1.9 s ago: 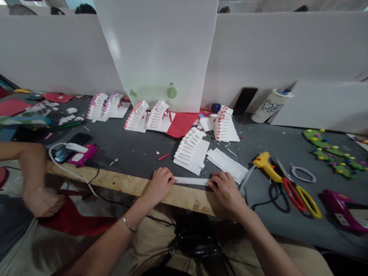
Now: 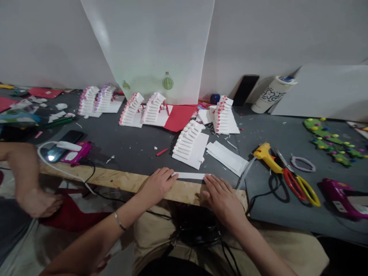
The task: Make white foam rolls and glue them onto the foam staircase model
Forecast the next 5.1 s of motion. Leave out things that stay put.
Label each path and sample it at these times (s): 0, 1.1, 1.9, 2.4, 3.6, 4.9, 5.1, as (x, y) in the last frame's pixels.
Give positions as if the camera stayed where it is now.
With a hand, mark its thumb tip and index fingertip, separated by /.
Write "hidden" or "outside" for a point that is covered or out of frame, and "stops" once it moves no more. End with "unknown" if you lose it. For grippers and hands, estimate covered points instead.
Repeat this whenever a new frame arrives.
left hand: (173, 183)/(178, 177) (187, 179)/(185, 180) (181, 177)/(179, 179) (181, 177)/(177, 178) (179, 176)/(183, 173) (177, 177)/(192, 178) (159, 177)/(173, 176)
right hand: (205, 191)/(201, 179) (207, 179)/(205, 179) (208, 180)/(208, 181) (211, 179)/(210, 183) (211, 179)/(214, 179) (193, 201)/(199, 180) (195, 201)/(200, 182)

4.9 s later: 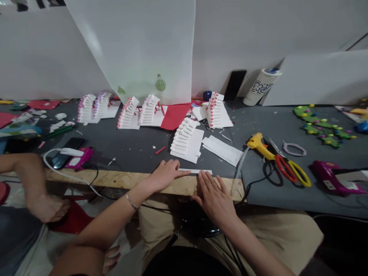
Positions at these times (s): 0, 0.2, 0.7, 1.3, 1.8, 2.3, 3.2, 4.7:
white foam strip: (193, 171) (192, 171) (193, 172) (195, 171) (194, 171) (194, 170) (194, 170) (202, 166)
left hand: (176, 173)/(191, 172) (159, 175)/(172, 172) (188, 178)/(190, 177) (188, 173)/(187, 176) (189, 173)/(188, 174) (187, 170)/(184, 172) (187, 173)/(188, 173) (194, 170)/(195, 171)
right hand: (193, 194)/(197, 173) (194, 193)/(198, 175) (197, 190)/(197, 175) (203, 172)/(204, 176) (202, 169)/(202, 171) (203, 168)/(205, 169) (205, 168)/(202, 172) (210, 167)/(212, 167)

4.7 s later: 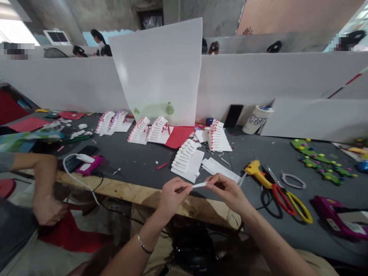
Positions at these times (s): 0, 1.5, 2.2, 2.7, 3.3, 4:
white foam strip: (200, 185) (208, 178) (219, 173) (217, 174) (213, 179) (212, 180)
left hand: (192, 187)/(193, 189) (199, 182)/(198, 185) (205, 183)/(205, 183) (203, 191)/(207, 192) (200, 196)/(206, 202) (198, 195)/(203, 199)
right hand: (207, 186)/(209, 187) (217, 175)/(214, 178) (224, 171)/(222, 172) (221, 169)/(219, 172) (215, 171)/(214, 176) (217, 172)/(215, 176)

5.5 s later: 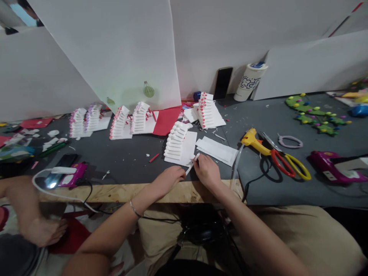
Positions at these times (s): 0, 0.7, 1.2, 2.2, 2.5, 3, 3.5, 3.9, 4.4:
white foam strip: (191, 166) (191, 169) (193, 167) (195, 182) (196, 182) (199, 175) (206, 173) (210, 173) (208, 175)
left hand: (183, 179)/(185, 182) (181, 178)/(183, 182) (184, 183)/(183, 183) (183, 183)/(182, 187) (186, 183)/(183, 186) (192, 173)/(189, 177) (200, 171)/(198, 175) (209, 172)/(206, 174) (206, 176)/(205, 176)
right hand: (196, 161)/(196, 163) (196, 162)/(196, 166) (197, 163)/(198, 160) (204, 177)/(200, 182) (202, 180)/(202, 184) (208, 173)/(204, 177) (214, 172)/(205, 171) (210, 172)/(209, 173) (210, 177)/(210, 177)

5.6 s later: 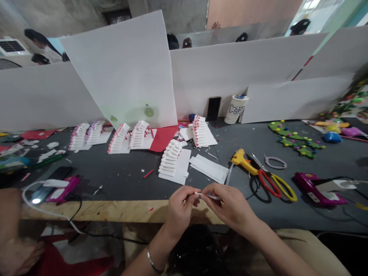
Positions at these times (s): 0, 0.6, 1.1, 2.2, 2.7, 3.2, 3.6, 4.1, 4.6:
white foam strip: (201, 195) (199, 190) (189, 195) (179, 196) (179, 197) (182, 197) (180, 197) (178, 195) (180, 198)
left hand: (198, 193)/(201, 194) (195, 191)/(201, 182) (192, 199)/(186, 192) (185, 203)/(180, 200) (180, 198)/(181, 198) (179, 199)/(186, 206) (182, 197)/(183, 205) (183, 198)/(178, 197) (181, 198)/(181, 198)
right hand: (203, 195)/(204, 198) (201, 190)/(199, 193) (192, 195)/(191, 197) (183, 196)/(185, 200) (189, 197)/(186, 202) (188, 198)/(179, 196) (185, 199)/(180, 201) (184, 198)/(178, 198) (186, 197)/(185, 203)

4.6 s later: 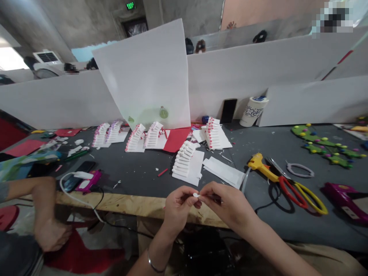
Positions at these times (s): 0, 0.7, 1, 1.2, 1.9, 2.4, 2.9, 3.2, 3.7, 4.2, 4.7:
white foam strip: (196, 195) (198, 206) (198, 199) (198, 194) (197, 194) (199, 195) (199, 201) (199, 196) (200, 191) (199, 195) (202, 196)
left hand: (198, 196)/(197, 196) (204, 214)/(199, 208) (201, 201)/(202, 203) (197, 195)/(203, 188) (201, 198)/(195, 196) (200, 197)/(200, 197) (206, 207)/(200, 205) (202, 199)/(203, 198) (201, 194)/(201, 184) (204, 200)/(197, 196) (203, 199)/(202, 197)
right hand: (202, 195)/(201, 201) (202, 204)/(205, 206) (205, 199)/(203, 202) (204, 192)/(203, 197) (202, 194)/(198, 198) (204, 198)/(204, 199) (204, 202)/(204, 204) (206, 198)/(205, 200) (204, 193)/(202, 196) (203, 197)/(200, 200) (206, 197)/(206, 199)

